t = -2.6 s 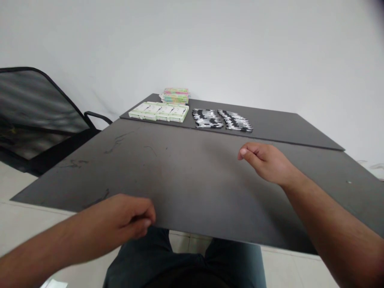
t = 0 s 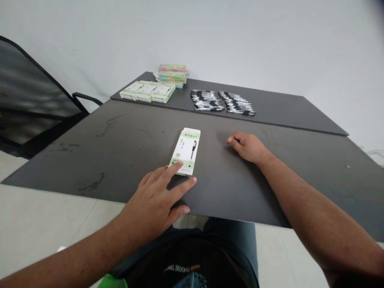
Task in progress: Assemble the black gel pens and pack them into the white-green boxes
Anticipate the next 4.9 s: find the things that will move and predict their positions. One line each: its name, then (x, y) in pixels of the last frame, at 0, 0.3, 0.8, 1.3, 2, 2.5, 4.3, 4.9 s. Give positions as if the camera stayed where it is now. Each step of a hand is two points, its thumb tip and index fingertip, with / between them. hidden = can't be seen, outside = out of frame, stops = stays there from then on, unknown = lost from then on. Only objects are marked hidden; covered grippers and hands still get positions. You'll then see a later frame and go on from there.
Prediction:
white-green pen box: (185, 151) (179, 134) stops
bunch of black gel pens: (209, 106) (209, 106) (209, 106) (209, 106) (209, 106) (205, 106) (215, 157) (222, 154)
left hand: (181, 204)/(194, 181) (176, 201)/(182, 182) (151, 175)/(158, 161) (148, 165)/(157, 163) (157, 110)/(160, 103) (163, 121)/(169, 113) unknown
right hand: (228, 140)/(228, 145) (229, 140)/(228, 145) (234, 141)/(229, 142) (232, 142)/(231, 143) (226, 125)/(219, 121) (205, 115)/(206, 99) (214, 157)/(208, 159) (244, 163)/(224, 152)

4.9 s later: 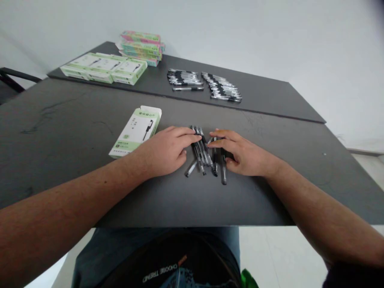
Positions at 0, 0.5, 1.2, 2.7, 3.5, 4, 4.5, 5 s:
bunch of black gel pens: (203, 150) (196, 151) (195, 151) (198, 143) (198, 141) (201, 143) stops
single black gel pen: (223, 166) (218, 159) (219, 159) (223, 158) (228, 154) (228, 154) (228, 154) (224, 158)
left hand: (183, 149)/(202, 140) (183, 159)/(198, 155) (183, 173)/(195, 156) (201, 171)/(205, 158) (201, 169)/(205, 157) (200, 170)/(209, 163) (203, 169)/(209, 165) (199, 170)/(204, 160)
right hand: (228, 159)/(206, 147) (222, 153)/(209, 145) (215, 161)/(204, 149) (220, 151)/(213, 151) (225, 135)/(222, 131) (220, 140)/(212, 139) (217, 145)/(206, 142) (217, 152)/(208, 150)

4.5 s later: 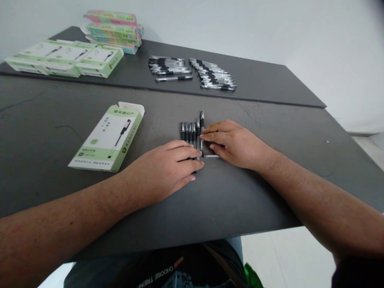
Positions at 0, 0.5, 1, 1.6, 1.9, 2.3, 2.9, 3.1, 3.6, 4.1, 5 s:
single black gel pen: (220, 157) (219, 161) (219, 160) (237, 131) (237, 124) stops
left hand: (196, 173)/(203, 168) (191, 175)/(196, 163) (185, 172)/(190, 158) (185, 169)/(187, 159) (185, 168)/(188, 154) (188, 177)/(193, 152) (183, 151)/(177, 135) (186, 155)/(176, 126) (181, 155)/(174, 121) (203, 151)/(176, 115) (181, 147)/(170, 122)
right hand: (211, 143)/(198, 141) (211, 152)/(200, 149) (214, 150)/(203, 148) (240, 129)/(231, 133) (240, 124)/(227, 118) (237, 127)/(225, 120) (223, 139)/(212, 137) (210, 154)/(196, 145) (212, 151)/(198, 147) (210, 154)/(198, 151) (213, 153)/(199, 148)

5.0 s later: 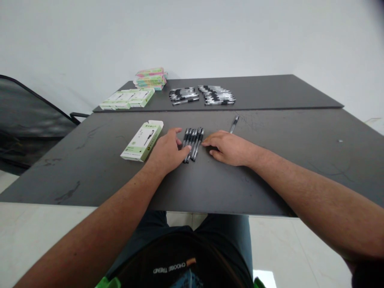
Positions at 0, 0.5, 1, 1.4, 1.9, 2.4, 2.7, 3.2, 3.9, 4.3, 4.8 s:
white-green pen box: (143, 141) (143, 141) (143, 141) (143, 141) (143, 141) (146, 143) (154, 117) (157, 124) (153, 124) (145, 118) (147, 119)
bunch of black gel pens: (192, 144) (192, 140) (194, 137) (193, 133) (205, 120) (205, 116) (212, 84) (168, 53) (170, 90) (155, 100) (163, 115)
left hand: (186, 148)/(180, 130) (196, 153)/(181, 130) (183, 151)/(182, 140) (184, 147)/(184, 143) (202, 142)/(204, 125) (158, 142)/(146, 127) (161, 135)/(144, 98) (170, 138)/(148, 103) (168, 136)/(142, 101) (166, 134)/(132, 97) (167, 135)/(134, 98)
right hand: (210, 152)/(200, 148) (210, 151)/(202, 150) (211, 151)/(202, 151) (210, 145)/(206, 147) (188, 116)/(189, 120) (190, 100)/(195, 107) (191, 57)/(198, 72) (103, 21)/(138, 55) (133, 86)/(149, 89) (132, 96)/(142, 75) (141, 89)/(152, 91)

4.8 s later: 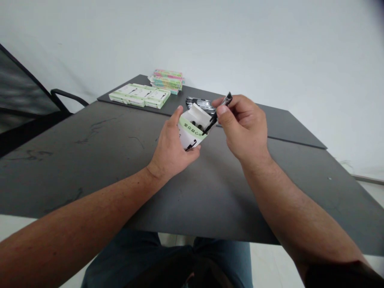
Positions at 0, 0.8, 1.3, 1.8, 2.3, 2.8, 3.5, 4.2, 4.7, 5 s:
white-green pen box: (191, 130) (190, 130) (190, 129) (188, 129) (188, 132) (196, 136) (196, 135) (151, 147) stops
left hand: (194, 146)/(183, 106) (192, 146)/(180, 106) (194, 146)/(181, 106) (193, 144)/(179, 105) (195, 144)/(179, 106) (199, 144)/(181, 107) (188, 139)/(191, 121) (161, 120)/(150, 120) (155, 120)/(157, 112) (157, 122)/(160, 113)
right hand: (217, 107)/(211, 107) (203, 122)/(206, 123) (208, 123)/(207, 110) (199, 132)/(200, 122) (200, 134)/(198, 120) (199, 133)/(201, 113) (197, 136)/(199, 115) (204, 141)/(199, 134) (190, 117)/(195, 101) (190, 113)/(196, 107)

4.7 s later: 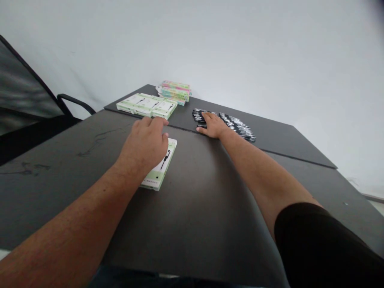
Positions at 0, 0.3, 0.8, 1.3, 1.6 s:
bunch of black gel pens: (207, 121) (207, 124) (211, 151) (226, 172) (236, 182)
left hand: (164, 133)/(167, 125) (166, 136)/(170, 126) (172, 139)/(175, 130) (214, 169)/(218, 164) (222, 181)/(228, 170)
right hand: (198, 129)/(203, 113) (197, 125)/(203, 118) (205, 154)/(206, 148) (217, 174)/(220, 157) (235, 174)/(228, 169)

